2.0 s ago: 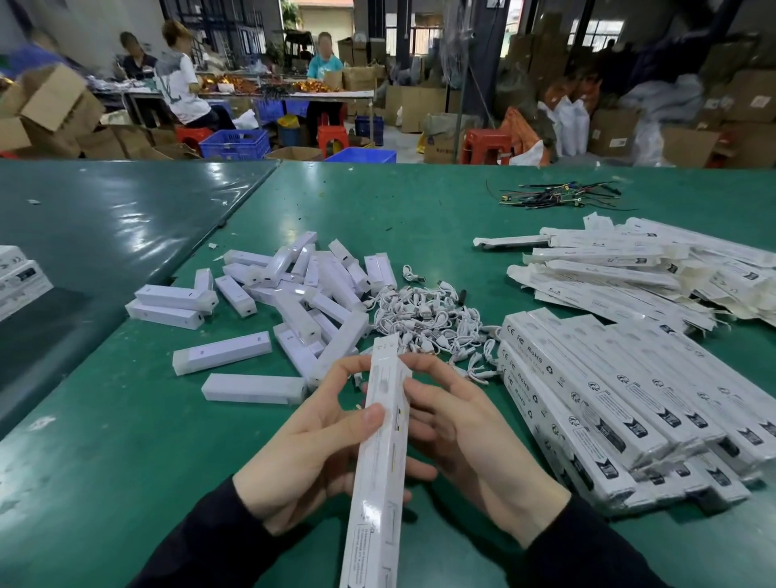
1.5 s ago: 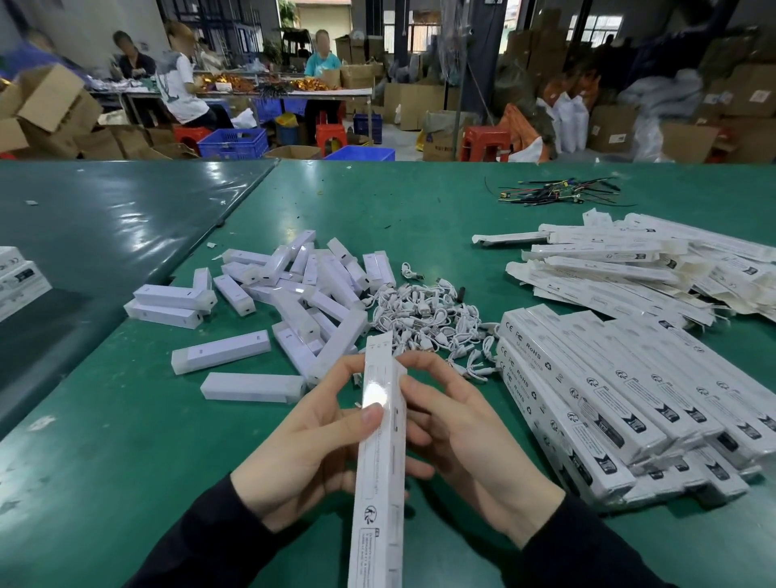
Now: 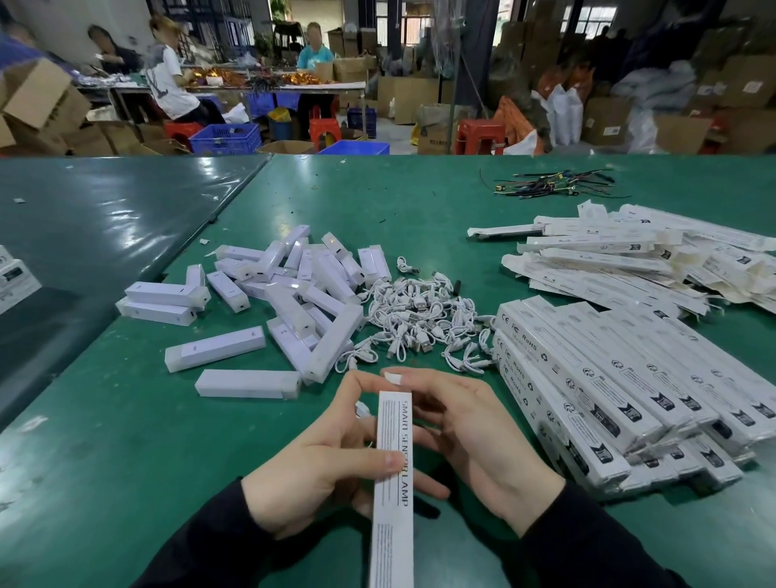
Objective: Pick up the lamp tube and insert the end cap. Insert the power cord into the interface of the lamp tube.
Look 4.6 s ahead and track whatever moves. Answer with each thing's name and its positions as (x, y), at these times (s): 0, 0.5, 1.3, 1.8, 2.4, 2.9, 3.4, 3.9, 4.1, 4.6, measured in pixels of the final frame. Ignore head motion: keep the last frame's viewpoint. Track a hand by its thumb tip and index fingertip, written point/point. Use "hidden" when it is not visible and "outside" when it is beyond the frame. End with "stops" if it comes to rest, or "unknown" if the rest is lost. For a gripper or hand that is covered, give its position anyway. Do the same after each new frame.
long white printed carton: (393, 497) (382, 493) (282, 360) (283, 377) (324, 404) (322, 397) (294, 386) (320, 402) (340, 425) (338, 437)
white lamp tube: (333, 341) (333, 341) (333, 341) (348, 347) (430, 299) (431, 313) (373, 374) (443, 302) (446, 288) (471, 299)
coiled white USB cable: (361, 410) (360, 406) (358, 444) (358, 430) stops
left hand: (410, 458)/(397, 417) (400, 460)/(389, 359) (309, 326)/(338, 357) (331, 346)/(318, 390) (328, 350)/(370, 375) (338, 355)/(356, 361) (330, 362)/(330, 346) (311, 339)/(361, 352) (352, 370)/(390, 379) (368, 394)/(382, 394)
right hand: (394, 378)/(378, 379) (393, 379)/(375, 383) (351, 412)/(351, 409) (313, 354)/(339, 346) (418, 322)/(448, 261) (439, 321)/(386, 319) (385, 404)/(379, 363) (472, 301)/(467, 282) (481, 291)/(477, 269) (498, 280)/(516, 260)

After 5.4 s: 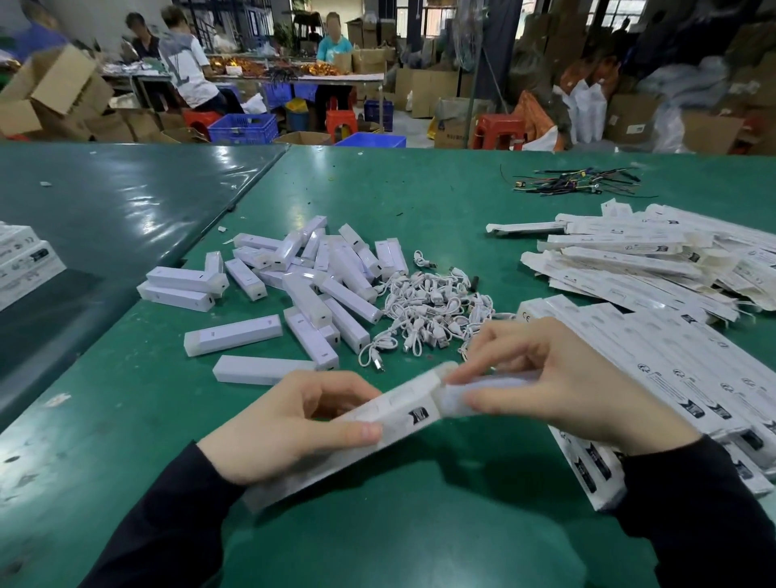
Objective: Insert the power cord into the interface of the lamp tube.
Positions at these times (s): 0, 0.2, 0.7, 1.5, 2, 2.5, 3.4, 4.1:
long white printed carton: (346, 443) (346, 444) (347, 434) (297, 382) (316, 395) (333, 422) (336, 461) (332, 464)
white lamp tube: (491, 390) (489, 373) (455, 336) hidden hidden hidden hidden hidden
coiled white USB cable: (380, 422) (380, 422) (380, 422) (374, 387) (377, 376) (425, 358) (430, 368) hidden
left hand: (382, 433)/(388, 416) (375, 428)/(386, 418) (380, 406)/(393, 399) (345, 372)/(338, 346) (370, 389)/(361, 353) (391, 430)/(379, 394) (395, 476)/(395, 440) (394, 465)/(393, 430)
right hand: (445, 409)/(443, 384) (445, 391)/(453, 337) (451, 334)/(471, 301) (380, 398)/(375, 393) (357, 408)/(363, 390) (413, 364)/(409, 331) (420, 351)/(424, 345) (408, 362)/(409, 358)

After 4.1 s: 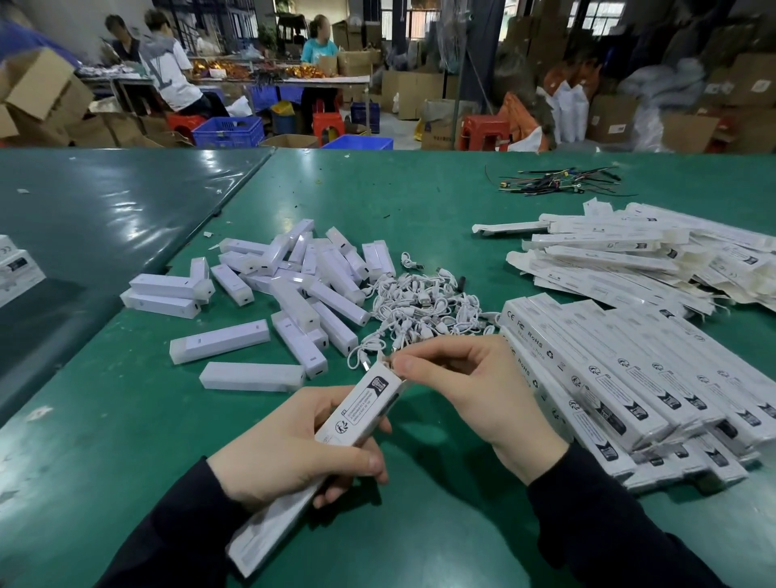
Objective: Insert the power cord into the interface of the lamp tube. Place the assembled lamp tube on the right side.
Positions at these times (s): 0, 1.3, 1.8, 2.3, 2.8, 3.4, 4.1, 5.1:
long white printed carton: (320, 467) (347, 466) (356, 473) (359, 475) (352, 471) (335, 363) (618, 286) hidden
left hand: (382, 466)/(381, 431) (387, 395)/(381, 334) (393, 407)/(391, 363) (391, 405)/(384, 363) (387, 398)/(381, 339) (286, 332)/(266, 324) (362, 357)/(344, 330) (293, 347)/(265, 313)
right hand: (394, 364)/(395, 360) (399, 355)/(402, 337) (409, 333)/(388, 351) (392, 359)/(385, 355) (390, 361)/(369, 356) (362, 403)/(368, 343) (563, 275)/(588, 196) (595, 309)/(604, 253)

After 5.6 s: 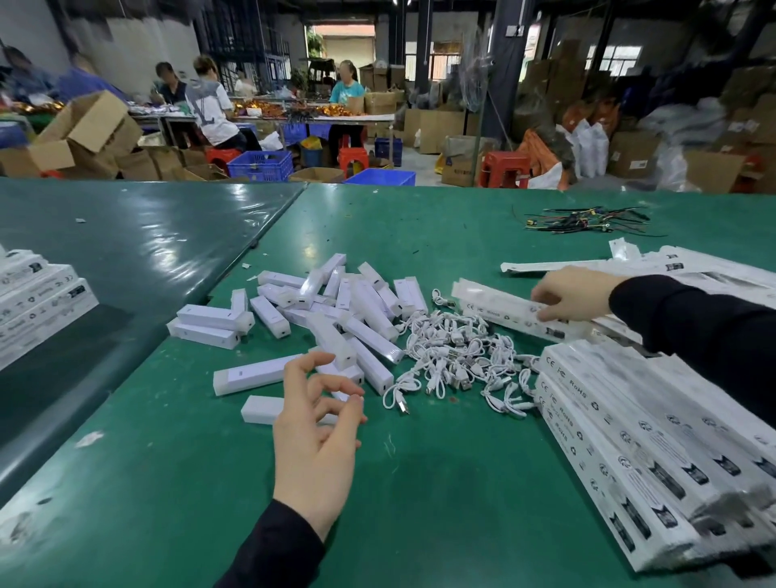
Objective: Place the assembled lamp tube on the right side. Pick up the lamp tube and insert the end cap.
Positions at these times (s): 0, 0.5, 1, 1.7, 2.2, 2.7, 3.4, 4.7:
long white printed carton: (515, 308) (477, 290) (331, 369) (375, 419) (401, 464) (431, 493) (416, 497) (404, 510)
flattened white carton: hidden (515, 310) (467, 349) stops
left hand: (350, 398)/(337, 364) (352, 395)/(340, 363) (343, 357)/(355, 347) (334, 361)/(386, 356) (413, 426)/(389, 358) (429, 460)/(423, 389) (452, 468)/(450, 384) (461, 491)/(458, 420)
right hand: (534, 312)/(544, 312) (480, 299)/(525, 286) (396, 406)/(366, 371) (379, 452)/(349, 458) (420, 408)/(423, 384) (424, 414)/(426, 389) (435, 398)/(428, 378) (440, 399)/(420, 403)

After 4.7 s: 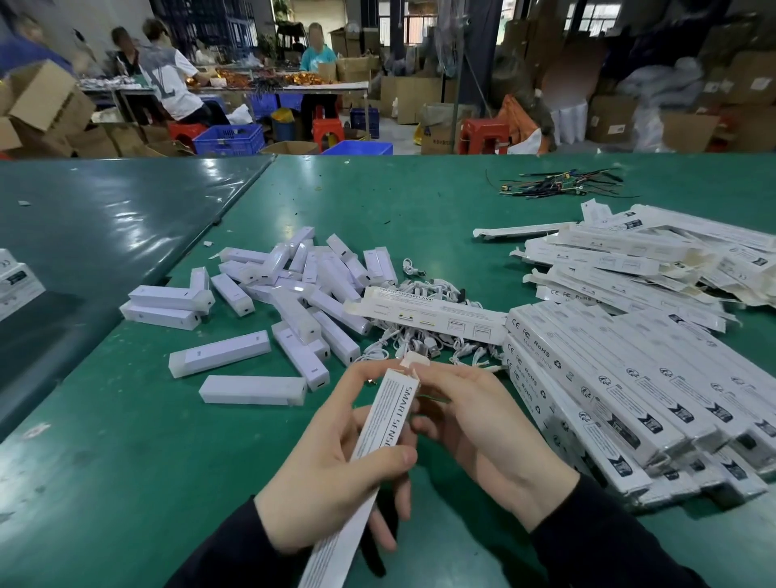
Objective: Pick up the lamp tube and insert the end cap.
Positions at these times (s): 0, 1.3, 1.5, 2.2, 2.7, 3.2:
long white printed carton: (361, 479) (354, 486) (354, 486) (309, 349) (256, 375) (225, 386)
white lamp tube: (252, 389) (252, 389) (252, 389) (252, 389) (264, 388) (275, 386)
left hand: (417, 456)/(414, 385) (407, 463)/(395, 381) (407, 467)/(395, 374) (258, 329)/(350, 361) (235, 319)/(265, 340) (184, 320)/(236, 342)
right hand: (401, 366)/(380, 371) (396, 369)/(375, 367) (393, 375)/(374, 372) (392, 364)/(371, 393) (344, 410)/(344, 423) (308, 390)/(298, 361)

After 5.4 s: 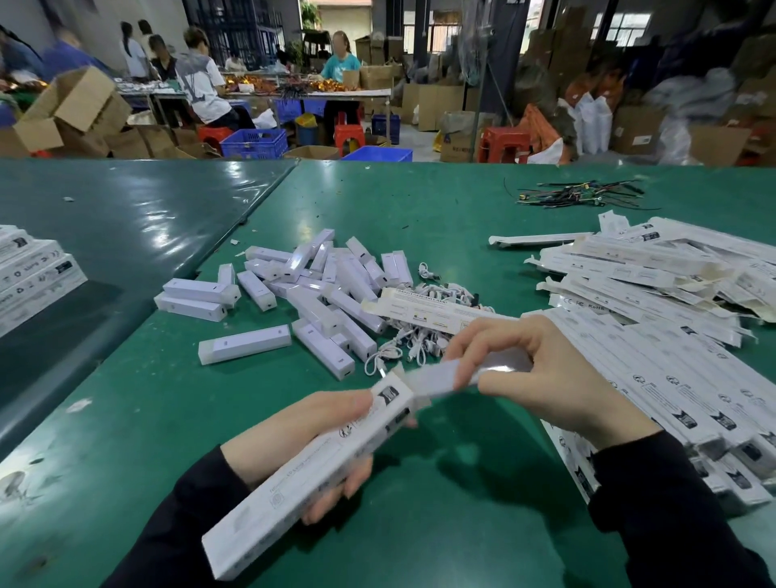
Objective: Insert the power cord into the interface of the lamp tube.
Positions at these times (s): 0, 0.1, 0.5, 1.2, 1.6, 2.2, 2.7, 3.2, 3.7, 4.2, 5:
long white printed carton: hidden (318, 487) (320, 501) (331, 467) (305, 403) (317, 415) (314, 430) (330, 468) (326, 473) (329, 478) (323, 480)
white lamp tube: (467, 372) (464, 388) (475, 400) hidden hidden hidden hidden hidden hidden hidden hidden
coiled white USB cable: (382, 356) (382, 356) (382, 356) (382, 356) (382, 356) (363, 380) (362, 397) (412, 340) (405, 363) (402, 367) (411, 381)
right hand: (471, 385)/(458, 392) (471, 393)/(469, 409) (490, 374)/(486, 377) (391, 347)/(386, 374) (374, 386)/(361, 383) (374, 390)/(374, 387) (346, 423)/(349, 367) (419, 337)/(419, 330) (413, 357)/(402, 358) (410, 368)/(404, 358) (410, 377)/(395, 387)

